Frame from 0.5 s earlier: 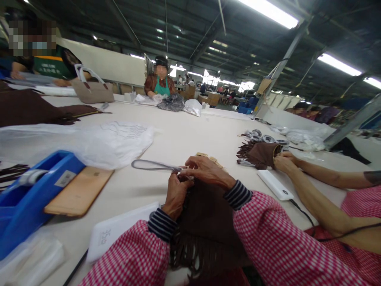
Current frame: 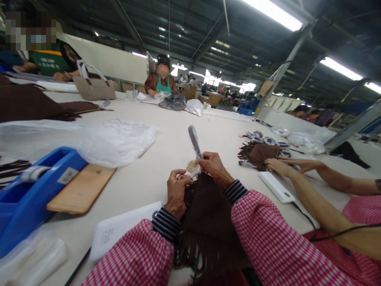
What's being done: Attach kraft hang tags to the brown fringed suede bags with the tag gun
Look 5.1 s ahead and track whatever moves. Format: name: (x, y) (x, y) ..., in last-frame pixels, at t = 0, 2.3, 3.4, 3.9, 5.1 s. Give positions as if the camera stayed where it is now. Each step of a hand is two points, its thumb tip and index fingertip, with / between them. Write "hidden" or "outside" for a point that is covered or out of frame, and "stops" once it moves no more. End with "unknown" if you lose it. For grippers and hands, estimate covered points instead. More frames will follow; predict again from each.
brown fringed suede bag: (208, 218) (204, 194) (218, 223) (219, 223) (212, 225)
left hand: (192, 181)/(185, 172) (196, 183)/(192, 180) (192, 175)/(191, 177) (197, 177)/(192, 173) (195, 174)/(187, 170)
right hand: (197, 161)/(198, 164) (205, 153)/(205, 151) (214, 179)/(211, 175) (219, 186)/(215, 186) (204, 176)/(201, 178)

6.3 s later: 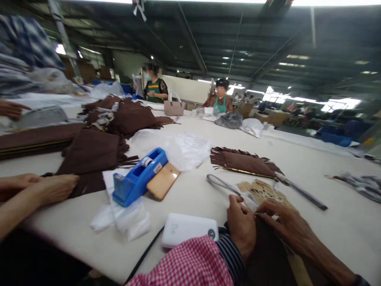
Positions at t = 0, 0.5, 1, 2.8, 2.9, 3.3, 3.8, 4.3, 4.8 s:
brown fringed suede bag: (277, 258) (273, 285) (274, 282) (273, 263) (278, 284) (273, 284) outside outside outside
kraft hang tag with string: (299, 270) (274, 238) (267, 230) hidden hidden hidden (225, 184) (221, 214) (221, 214)
left hand: (254, 211)/(243, 200) (256, 200)/(244, 190) (261, 210)/(262, 212) unknown
right hand: (260, 213)/(258, 215) (258, 207)/(256, 211) (261, 201)/(258, 202) (260, 208)/(258, 208) (263, 211)/(261, 211) (272, 215)/(274, 220) (293, 231)/(287, 228) (286, 221)/(280, 216) outside/(344, 283)

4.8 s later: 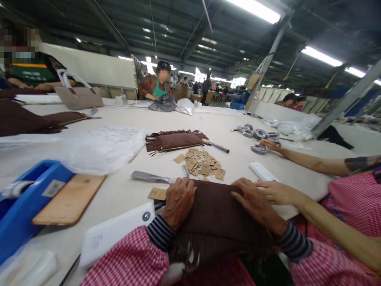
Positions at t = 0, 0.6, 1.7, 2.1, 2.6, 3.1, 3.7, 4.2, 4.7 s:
brown fringed suede bag: (217, 214) (217, 212) (259, 144) stops
brown fringed suede bag: (177, 141) (177, 141) (177, 141) (177, 141) (176, 139) (179, 134) (203, 106) (253, 178) (228, 211)
left hand: (194, 188)/(192, 189) (194, 187)/(188, 176) (202, 203)/(205, 207) (199, 207)/(207, 206) (204, 204)/(209, 204) (204, 204)/(207, 203) (214, 200)/(201, 173) (215, 215)/(222, 208) (205, 211)/(208, 202)
right hand: (234, 191)/(230, 188) (269, 236)/(266, 231) (218, 207)/(216, 207) (207, 175)/(204, 171) (181, 144)/(178, 142) (187, 124)/(185, 124) (219, 88)/(221, 84) (279, 137)/(271, 137) (231, 177)/(230, 178)

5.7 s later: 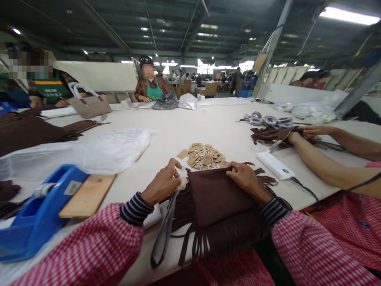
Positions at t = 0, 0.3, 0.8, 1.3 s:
left hand: (179, 181)/(183, 169) (182, 178)/(185, 168) (174, 172)/(181, 172) (190, 179)/(184, 187)

